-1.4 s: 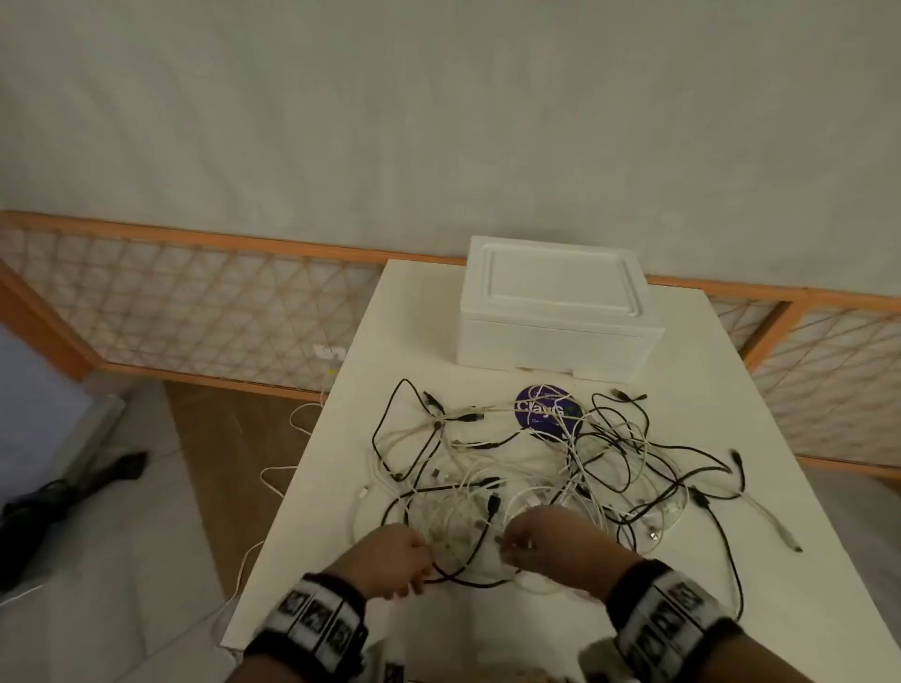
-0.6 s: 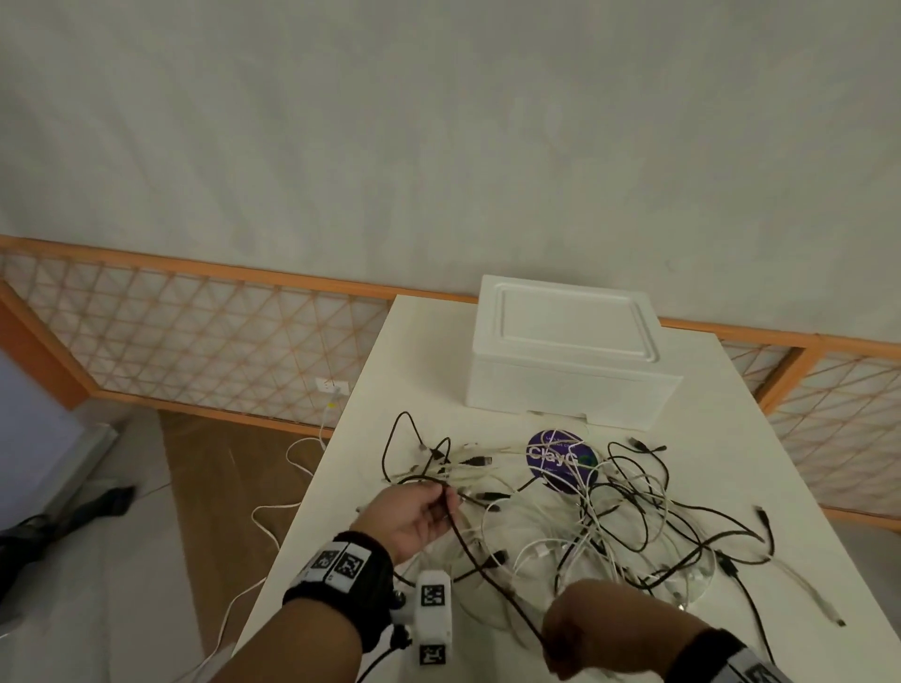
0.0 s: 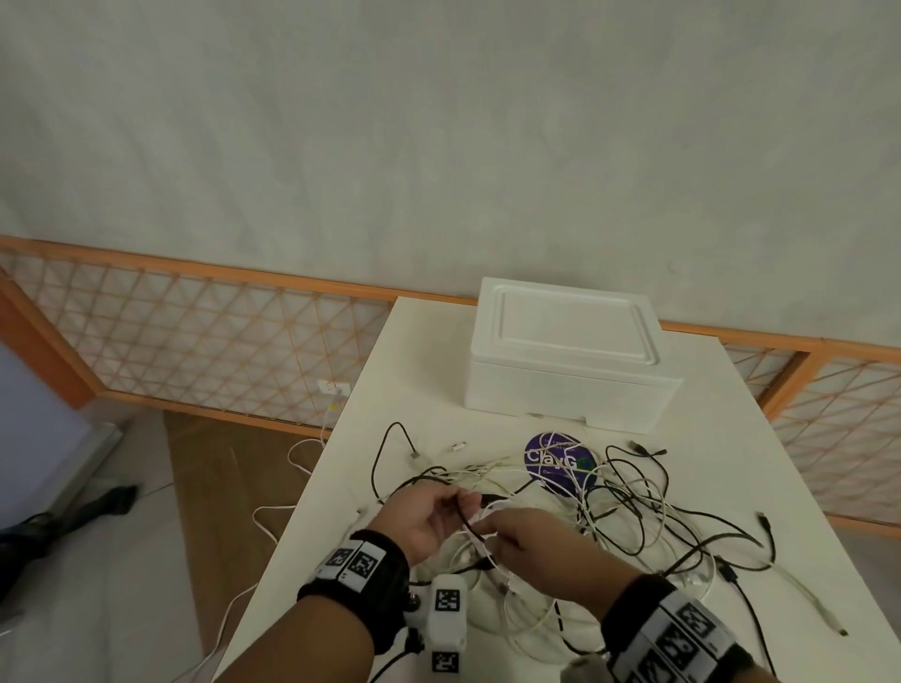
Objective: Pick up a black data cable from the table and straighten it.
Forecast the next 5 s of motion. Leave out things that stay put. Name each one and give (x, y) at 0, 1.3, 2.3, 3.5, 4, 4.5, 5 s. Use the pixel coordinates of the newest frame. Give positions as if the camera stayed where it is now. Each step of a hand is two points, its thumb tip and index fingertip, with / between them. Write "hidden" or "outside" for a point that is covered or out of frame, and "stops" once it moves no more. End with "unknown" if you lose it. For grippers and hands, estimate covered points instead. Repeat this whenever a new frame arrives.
black data cable: (470, 532) (440, 465) (486, 382) (578, 465) (515, 361) (563, 423) (573, 417)
tangle of black and white cables: (584, 524) (584, 524) (584, 524) (566, 534) (566, 535) (583, 518) (597, 523)
left hand: (458, 496)/(469, 493) (398, 418)/(411, 443) (452, 403)/(455, 420) (576, 491)/(578, 439) (521, 383)/(530, 370) (575, 467)/(563, 405) (586, 450)/(588, 452)
right hand: (486, 542)/(471, 534) (523, 515)/(519, 525) (566, 516)/(566, 527) (551, 467)/(570, 486) (568, 513)/(581, 525) (589, 422)/(590, 434) (582, 455)/(592, 440)

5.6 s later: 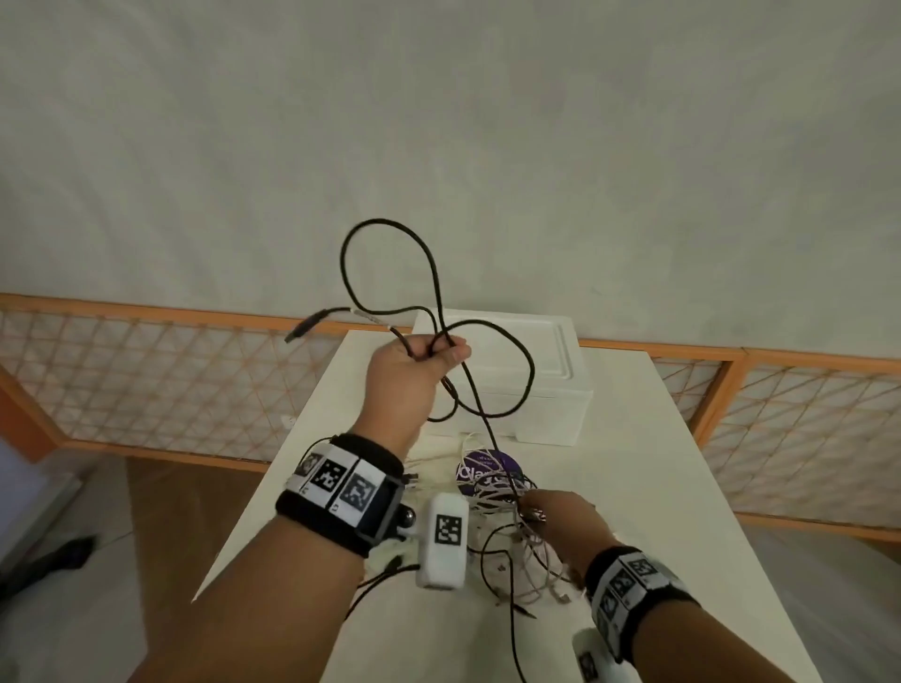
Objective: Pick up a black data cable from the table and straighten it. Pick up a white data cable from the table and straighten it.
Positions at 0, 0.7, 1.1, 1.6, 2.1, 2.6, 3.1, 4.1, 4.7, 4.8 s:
black data cable: (439, 331) (507, 439) (501, 388) (499, 389) (486, 404) (429, 481) (376, 576) (370, 656) (366, 681) (339, 668)
tangle of black and white cables: (514, 542) (510, 523) (502, 555) (467, 515) stops
left hand: (464, 348)/(461, 342) (515, 477)/(502, 490) (500, 393)/(506, 396) (501, 403)/(508, 406) (417, 425)/(383, 415) (394, 406)/(404, 431) (239, 497)/(251, 508) (310, 543)/(319, 560) (352, 581)/(363, 608) (360, 595)/(369, 630)
right hand: (527, 517)/(517, 504) (506, 450)/(504, 451) (512, 518)/(504, 509) (490, 448)/(484, 453) (860, 422)/(849, 411) (439, 505)/(443, 483) (484, 619)/(504, 657) (419, 572)/(401, 558) (423, 615)/(412, 590) (427, 600)/(425, 598)

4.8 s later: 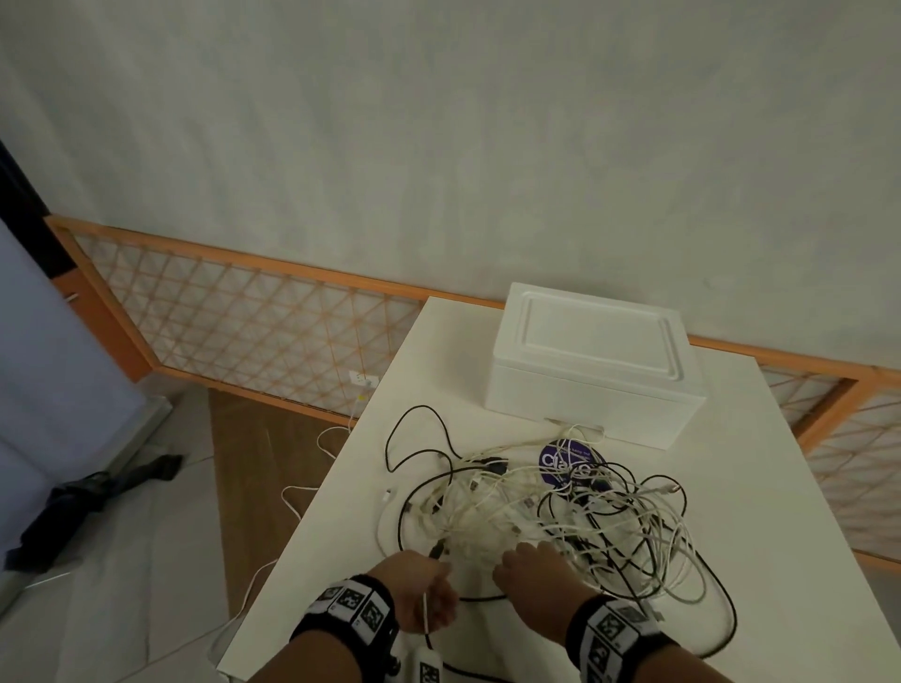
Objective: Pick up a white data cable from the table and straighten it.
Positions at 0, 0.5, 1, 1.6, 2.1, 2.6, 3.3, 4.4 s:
black data cable: (428, 634) (480, 662) (485, 654) (484, 596) (518, 582) (498, 593) (442, 551) (466, 560)
black data cable: (414, 490) (414, 490) (421, 504) (463, 590) (516, 543) (483, 565) (446, 553) (490, 503)
left hand: (447, 567)/(458, 604) (446, 577)/(456, 602) (450, 580)/(463, 592) (425, 533)/(436, 535) (466, 467)/(479, 468) (467, 494)/(491, 489) (444, 507)/(456, 530) (437, 481)/(435, 497)
right hand: (518, 586)/(511, 583) (515, 583)/(511, 574) (510, 586)/(485, 561) (534, 615)/(530, 606) (567, 569)/(574, 570) (470, 529)/(461, 517) (454, 579)/(457, 578) (497, 452)/(498, 450)

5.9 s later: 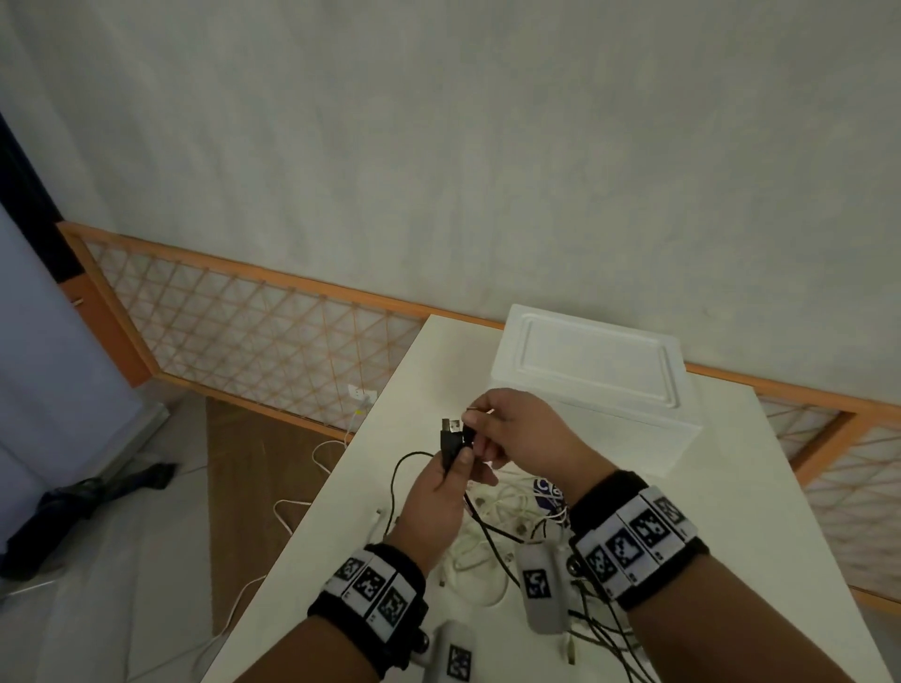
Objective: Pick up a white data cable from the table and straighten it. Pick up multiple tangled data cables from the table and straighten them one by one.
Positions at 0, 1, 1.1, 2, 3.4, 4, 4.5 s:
black data cable: (486, 535) (451, 588) (435, 589) (440, 611) (471, 638) (451, 680) (412, 637)
black data cable: (500, 532) (464, 539) (458, 546) (469, 562) (478, 638) outside (419, 640)
thin black data cable: (411, 455) (450, 462) (455, 443) (469, 547) (486, 641) (488, 646) (421, 615)
left hand: (465, 447)/(488, 459) (348, 419)/(346, 457) (326, 420)/(326, 462) (360, 460)/(369, 499) (337, 539)/(336, 568) (366, 568)/(364, 579) (348, 536)/(364, 574)
right hand: (466, 410)/(466, 424) (467, 453)/(482, 454) (505, 413)/(517, 416) (696, 595)/(666, 550) (575, 671)/(610, 682) (513, 613)/(516, 613) (428, 571)/(423, 564)

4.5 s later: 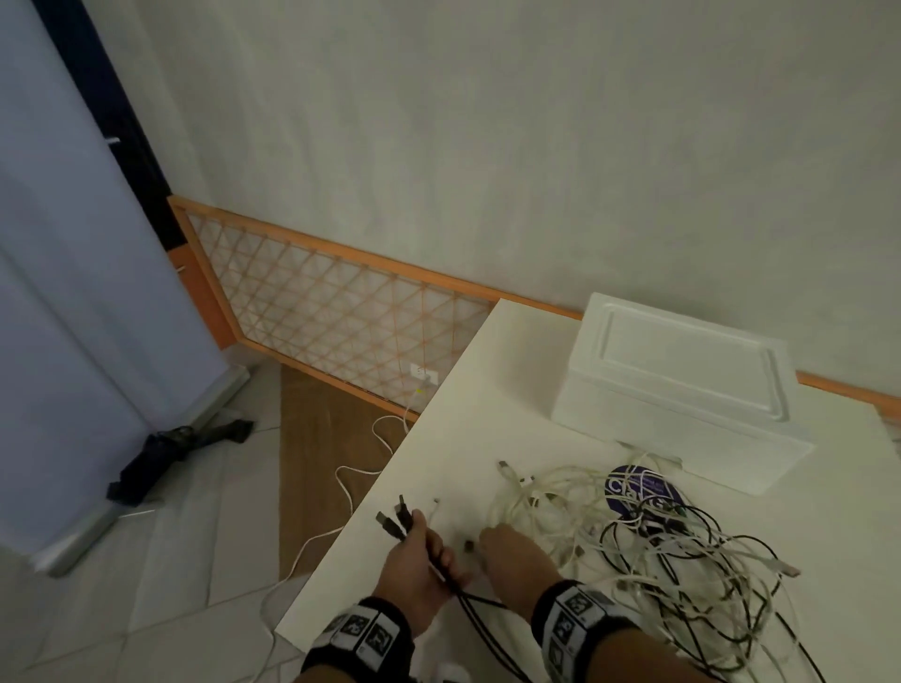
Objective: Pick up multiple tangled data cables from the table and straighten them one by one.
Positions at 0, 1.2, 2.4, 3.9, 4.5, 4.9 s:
black data cable: (476, 620) (512, 575) (535, 552) (572, 572) (542, 604) (547, 625)
black data cable: (483, 624) (523, 614) hidden hidden (610, 681) (548, 664)
thin black data cable: (486, 600) (536, 538) hidden hidden (598, 560) (586, 571)
white data cable: (493, 535) (508, 509) (617, 369) (649, 434) (827, 600) outside
tangle of black and white cables: (648, 556) (648, 556) (608, 538) (645, 532) (624, 526) (624, 526)
left hand: (417, 510)/(432, 551) (421, 451)/(433, 468) (504, 441)/(516, 445) (643, 476)/(633, 488) (509, 442)/(518, 475) (509, 462)/(521, 526)
right hand: (492, 557)/(486, 549) (578, 526)/(558, 511) (627, 448)/(623, 466) (681, 408)/(663, 410) outside (545, 580)/(568, 494)

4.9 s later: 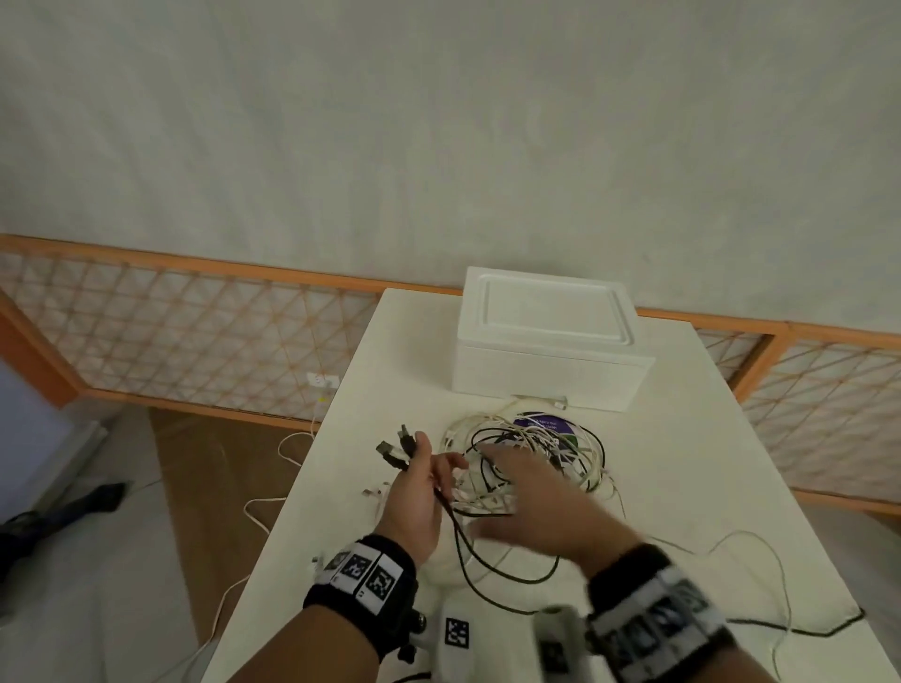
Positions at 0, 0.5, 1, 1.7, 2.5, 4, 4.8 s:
black data cable: (479, 566) (482, 528) (502, 578) (545, 551) (531, 523) (507, 540) (533, 549)
black data cable: (486, 599) (489, 530) (517, 589) (551, 557) (535, 529) (545, 584) (560, 602)
thin black data cable: (504, 510) (493, 526) (530, 534) (583, 497) hidden (519, 482) (553, 492)
white data cable: (697, 552) (674, 532) (655, 582) (774, 533) (764, 518) (830, 558) (775, 544)
white data cable: hidden hidden (602, 495) (541, 431) (518, 439) (440, 415) (438, 349)
left hand: (418, 433)/(440, 487) (343, 455)/(364, 480) (434, 464)/(426, 484) (537, 439)/(544, 416) (498, 382)/(518, 428) (429, 400)/(441, 398) (490, 402)/(505, 401)
right hand: (468, 525)/(475, 446) (561, 540)/(559, 542) (609, 512)/(608, 507) (561, 430)/(551, 433) (516, 459)/(526, 471) (576, 435)/(582, 442) (545, 476)/(550, 480)

